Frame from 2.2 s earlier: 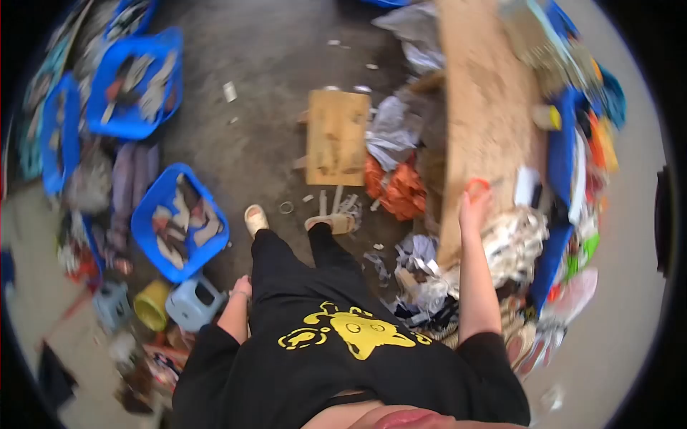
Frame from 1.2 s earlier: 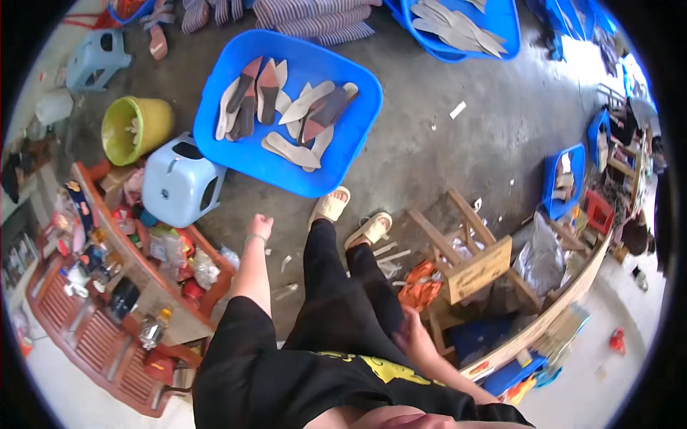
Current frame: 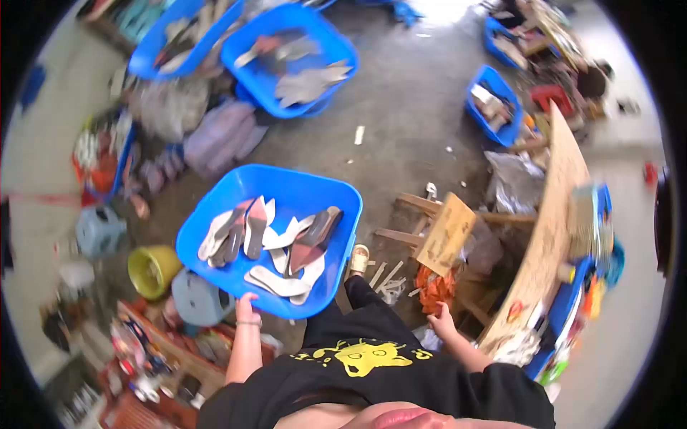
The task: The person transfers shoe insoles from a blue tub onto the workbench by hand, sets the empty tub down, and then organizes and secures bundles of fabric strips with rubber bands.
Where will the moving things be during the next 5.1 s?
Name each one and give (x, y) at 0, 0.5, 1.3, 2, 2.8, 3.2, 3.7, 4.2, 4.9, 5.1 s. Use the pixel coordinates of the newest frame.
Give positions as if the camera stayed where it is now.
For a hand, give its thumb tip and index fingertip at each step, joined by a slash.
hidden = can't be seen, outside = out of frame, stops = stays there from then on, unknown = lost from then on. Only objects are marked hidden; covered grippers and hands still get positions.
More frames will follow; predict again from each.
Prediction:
blue plastic tub: (269, 238) (396, 209) (569, 254) (525, 239) (523, 240) (527, 238) (525, 238) (531, 232) (527, 225) (527, 219)
thick stack of pink and black insoles: (313, 239) (421, 244) (557, 283) (541, 271) (564, 273) (572, 270) (583, 272) (590, 288) (595, 280) (599, 273)
pair of insoles, one white and one dark: (288, 234) (417, 217) (563, 260) (534, 245) (533, 245) (536, 244) (530, 236) (535, 244) (528, 237) (527, 232)
small bunch of white insoles: (277, 282) (349, 269) (544, 260) (512, 235) (511, 236) (515, 237) (517, 223) (514, 260) (513, 223) (512, 218)
fanned bunch of dark grey and pink insoles: (240, 231) (393, 167) (589, 226) (543, 193) (540, 192) (543, 193) (543, 191) (548, 192) (543, 179) (540, 174)
left hand: (255, 296)/(250, 285) (328, 306)/(331, 292) (547, 249)/(547, 238) (536, 227)/(532, 214) (534, 228)/(531, 215) (536, 227)/(532, 216) (532, 226)/(528, 215) (532, 227)/(530, 215) (537, 208)/(533, 198) (536, 202)/(531, 192)
right hand: (428, 317)/(436, 302) (447, 365)/(460, 355) (556, 318)/(545, 316) (553, 261)/(546, 267) (560, 294)/(560, 283) (571, 288)/(572, 279) (584, 296)/(576, 286) (589, 314)/(578, 305) (591, 306)/(584, 297) (592, 300)/(589, 292)

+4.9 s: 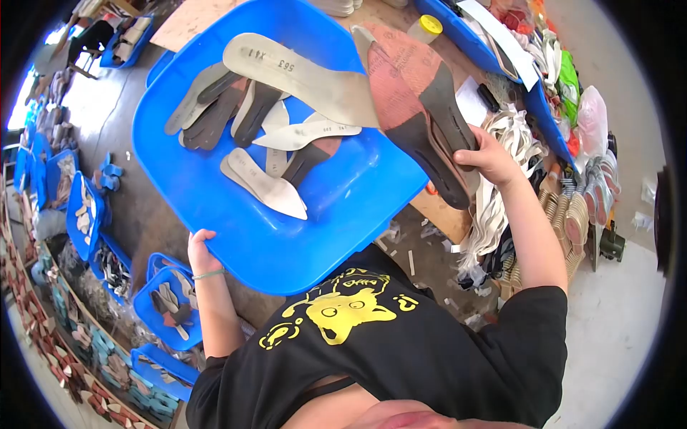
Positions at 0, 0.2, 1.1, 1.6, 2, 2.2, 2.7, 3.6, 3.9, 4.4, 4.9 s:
blue plastic tub: (284, 148) (278, 142) (278, 142) (275, 136) (276, 137) (277, 137) (277, 134) (268, 150) (270, 149) (272, 147) (274, 135)
thick stack of pink and black insoles: (413, 113) (401, 102) (424, 72) (417, 53) (401, 52) (395, 51) (388, 57) (367, 46) stops
pair of insoles, one white and one dark: (308, 139) (302, 136) (304, 133) (298, 132) (297, 133) (298, 133) (297, 132) (304, 143) (310, 150) (374, 105) (425, 40)
small bunch of white insoles: (264, 184) (259, 180) (260, 178) (250, 176) (250, 177) (251, 177) (253, 177) (250, 177) (253, 176) (265, 149) (281, 134)
fanned bunch of dark grey and pink insoles: (228, 109) (220, 111) (230, 101) (231, 93) (232, 93) (231, 92) (229, 94) (221, 101) (221, 100) stops
left hand: (213, 234)/(211, 214) (209, 229)/(206, 209) (209, 229)/(207, 212) (196, 222)/(194, 207) (196, 224)/(197, 208) (196, 225)/(197, 209) (200, 224)/(200, 206) (206, 223)/(201, 204) stops
right hand: (456, 157)/(444, 130) (440, 159)/(436, 126) (446, 123)/(449, 104) (433, 89)/(447, 84) (407, 84)/(421, 84) (395, 80)/(407, 83) (396, 76)/(403, 71) (327, 152)/(311, 123) (329, 165)/(326, 132) (390, 122)/(387, 83) (427, 52)/(446, 33)

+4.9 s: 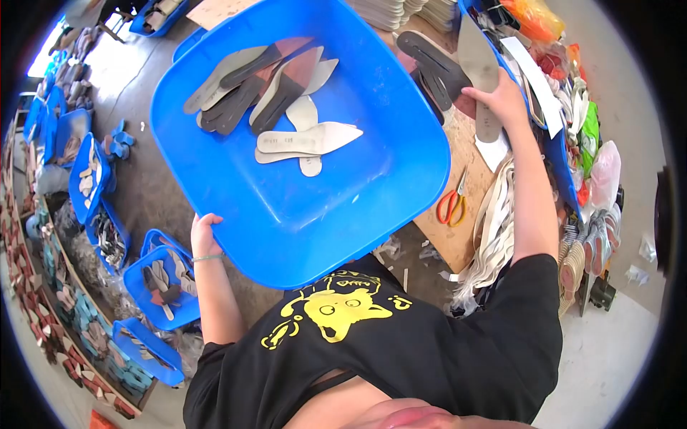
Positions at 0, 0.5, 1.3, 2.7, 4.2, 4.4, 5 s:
blue plastic tub: (301, 142) (295, 144) (288, 137) (283, 145) (284, 129) (280, 130) (273, 133)
pair of insoles, one white and one dark: (467, 77) (446, 111) stops
small bunch of white insoles: (308, 142) (301, 140) (274, 156) (254, 171) hidden (330, 29) (330, 29)
fanned bunch of dark grey and pink insoles: (258, 93) (257, 93) (254, 96) (244, 104) (263, 88) (272, 86) (269, 94)
right hand: (467, 90)/(488, 74) (338, 114)/(344, 88) (299, 150)/(291, 146) (275, 158)/(278, 126) (402, 29)/(405, 16) (298, 74)/(308, 56) (279, 76)/(282, 74)

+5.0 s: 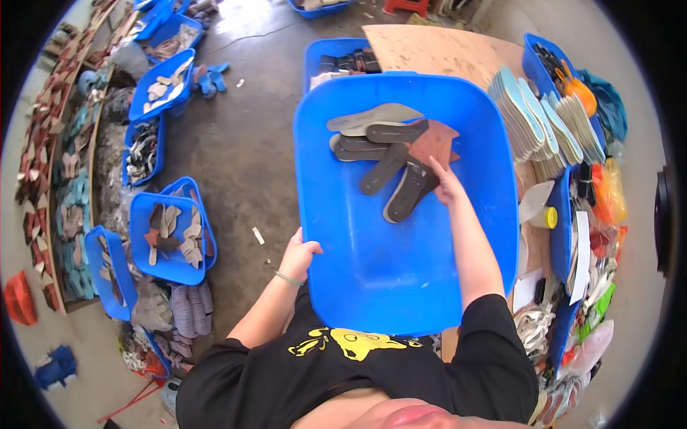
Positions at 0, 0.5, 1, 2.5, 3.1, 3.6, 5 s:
blue plastic tub: (405, 204) (406, 201) (409, 200) (350, 228) (255, 263) (221, 361) (285, 240)
fanned bunch of dark grey and pink insoles: (403, 161) (396, 158) (400, 146) (508, 209) stops
single insole, white with dark and pink back: hidden hidden hidden (391, 215) (445, 203) (523, 198) (522, 199)
left hand: (320, 250)/(323, 227) (320, 252)/(323, 226) (320, 255)/(326, 236) (239, 286)/(238, 257) (211, 303)/(203, 284) (221, 382)/(219, 377) (271, 258)/(276, 255)
right hand: (430, 158)/(427, 154) (418, 151)/(411, 149) (427, 141)/(424, 134) (434, 231)/(451, 214) (470, 240)/(473, 236) (515, 239)/(540, 237) (409, 373)/(420, 365)

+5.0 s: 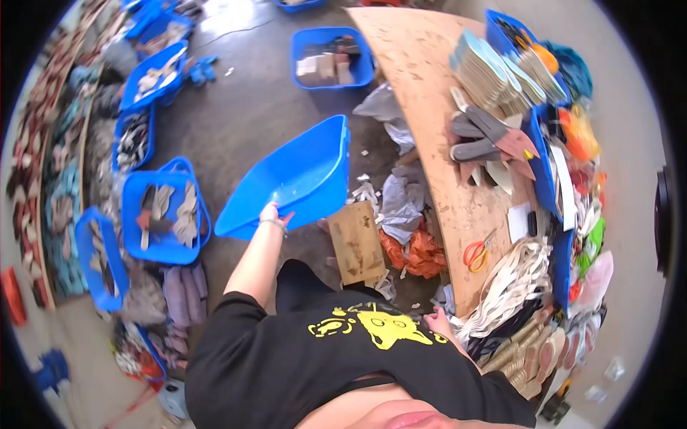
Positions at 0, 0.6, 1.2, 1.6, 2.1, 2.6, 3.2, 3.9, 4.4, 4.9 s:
blue plastic tub: (290, 180) (330, 135) (330, 128) (353, 133) stops
left hand: (275, 203)/(279, 201) (300, 151)/(298, 146) (302, 141)/(295, 140) (282, 233)/(264, 231) (302, 254)/(293, 249) (566, 298)/(570, 296) (611, 360)/(613, 363) (536, 204)/(536, 208) (474, 167)/(479, 177) (441, 174)/(452, 184)
right hand: (424, 317)/(433, 309) (370, 352)/(378, 353) (375, 333)/(381, 335) (364, 327)/(368, 334) (435, 292)/(437, 295) (450, 283)/(453, 283) (450, 286)/(454, 287) (449, 270)/(452, 277) (454, 266)/(452, 277) (456, 267)/(453, 278)

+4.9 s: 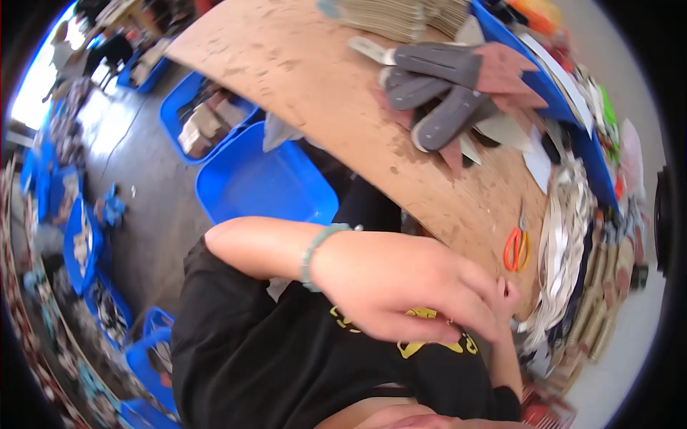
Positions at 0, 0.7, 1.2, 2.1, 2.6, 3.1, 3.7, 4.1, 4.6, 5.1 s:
single insole, white with dark and pink back: (464, 65) (464, 65) (464, 65) (464, 65) (464, 65) (464, 65) (469, 74) (435, 106) (434, 128) (442, 132)
left hand: (460, 336)/(495, 342) (384, 265)/(384, 249) (418, 272)/(421, 254) (572, 420)/(576, 421) (610, 222)/(600, 280) (516, 212)/(532, 202) (432, 71)/(448, 47) (415, 81)/(428, 74) (393, 108)/(423, 58) (404, 110)/(430, 74)
right hand: (502, 279)/(504, 294) (502, 275)/(501, 288) (503, 275)/(501, 286) (507, 278)/(502, 290) (509, 271)/(505, 286) (543, 201)/(542, 202) (491, 227)/(492, 224) stops

